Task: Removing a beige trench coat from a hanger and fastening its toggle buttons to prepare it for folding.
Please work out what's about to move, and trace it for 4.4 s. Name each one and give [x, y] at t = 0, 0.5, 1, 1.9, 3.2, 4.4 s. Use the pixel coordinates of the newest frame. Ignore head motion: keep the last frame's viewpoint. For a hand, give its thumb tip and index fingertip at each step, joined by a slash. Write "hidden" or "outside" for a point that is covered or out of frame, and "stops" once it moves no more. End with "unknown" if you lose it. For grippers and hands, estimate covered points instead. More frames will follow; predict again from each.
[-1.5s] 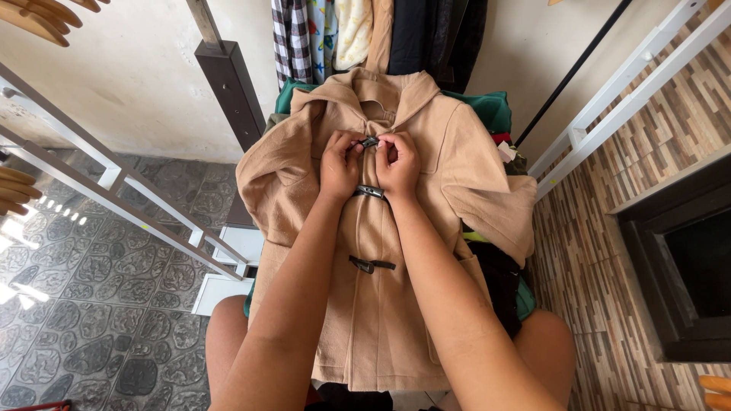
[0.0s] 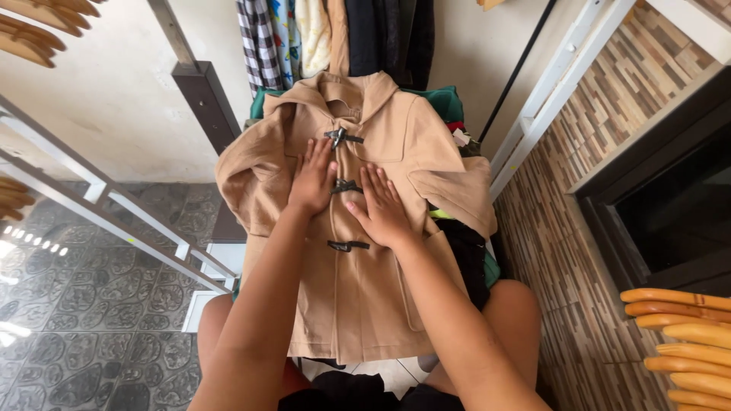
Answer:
left hand: [334, 162]/[331, 139] [334, 173]/[329, 147] [336, 198]/[332, 172] [347, 213]/[327, 176] [369, 225]/[363, 217] [357, 257]/[345, 238]
right hand: [347, 204]/[361, 168] [374, 212]/[377, 190] [473, 194]/[459, 198] [421, 210]/[429, 187] [384, 239]/[389, 234] [383, 238]/[384, 233]

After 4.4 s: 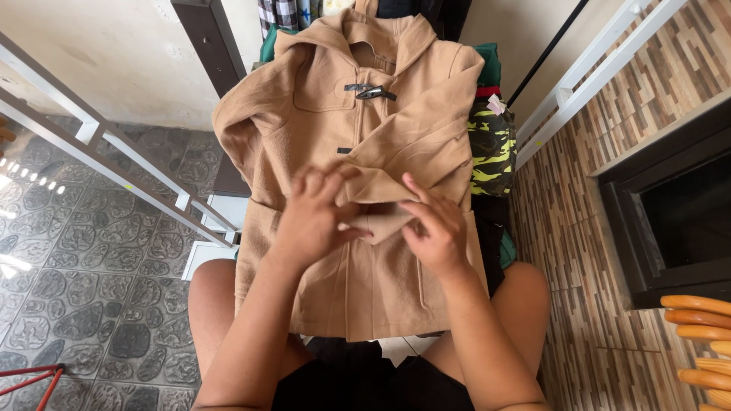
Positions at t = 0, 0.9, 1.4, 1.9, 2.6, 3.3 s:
left hand: [368, 233]/[358, 211] [351, 211]/[352, 209] [380, 227]/[384, 199] [276, 159]/[259, 150] [232, 102]/[204, 101] [233, 139]/[228, 146]
right hand: [399, 215]/[400, 210] [412, 209]/[415, 216] [370, 240]/[399, 187] [492, 181]/[542, 171] [411, 201]/[422, 168] [412, 200]/[424, 167]

